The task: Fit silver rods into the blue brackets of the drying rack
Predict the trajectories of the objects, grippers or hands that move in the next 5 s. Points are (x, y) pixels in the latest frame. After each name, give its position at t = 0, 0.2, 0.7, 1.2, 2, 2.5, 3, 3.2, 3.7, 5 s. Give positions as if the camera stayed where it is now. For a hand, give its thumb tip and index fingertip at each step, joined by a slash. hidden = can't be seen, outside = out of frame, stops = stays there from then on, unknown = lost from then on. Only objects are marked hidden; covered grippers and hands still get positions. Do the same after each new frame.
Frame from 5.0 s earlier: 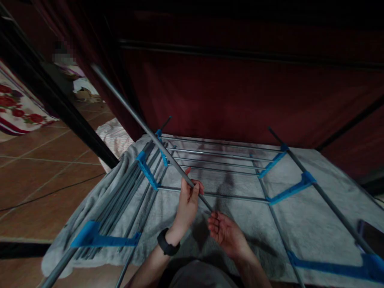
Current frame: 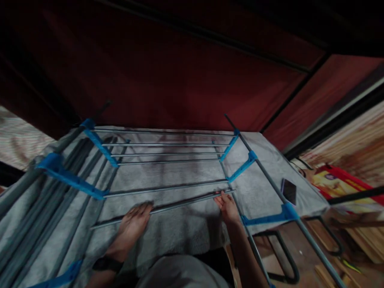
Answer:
silver metal rod: (168, 207) (166, 207) (166, 208) (166, 208) (177, 211) (178, 210) (181, 209) (182, 209) (178, 209) (176, 204)
left hand: (146, 214)/(151, 207) (145, 215)/(150, 208) (147, 216)/(151, 210) (151, 217)/(155, 211) (161, 220)/(161, 217) (160, 220)/(160, 216) (157, 219)/(160, 217) (162, 220)/(159, 218) (151, 218)/(155, 214) (103, 210)/(89, 210)

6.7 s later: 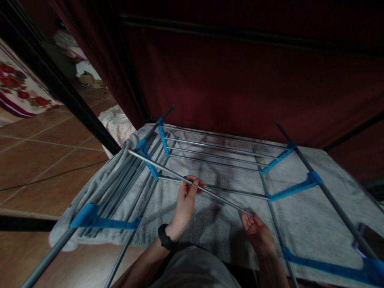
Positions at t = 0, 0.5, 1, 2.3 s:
silver metal rod: (188, 182) (187, 182) (175, 176) (202, 120)
left hand: (198, 182)/(195, 179) (201, 185)/(199, 182) (206, 188)/(202, 184) (202, 187)/(200, 177)
right hand: (252, 215)/(251, 212) (255, 212)/(258, 212) (254, 210)/(254, 209) (229, 208)/(225, 208)

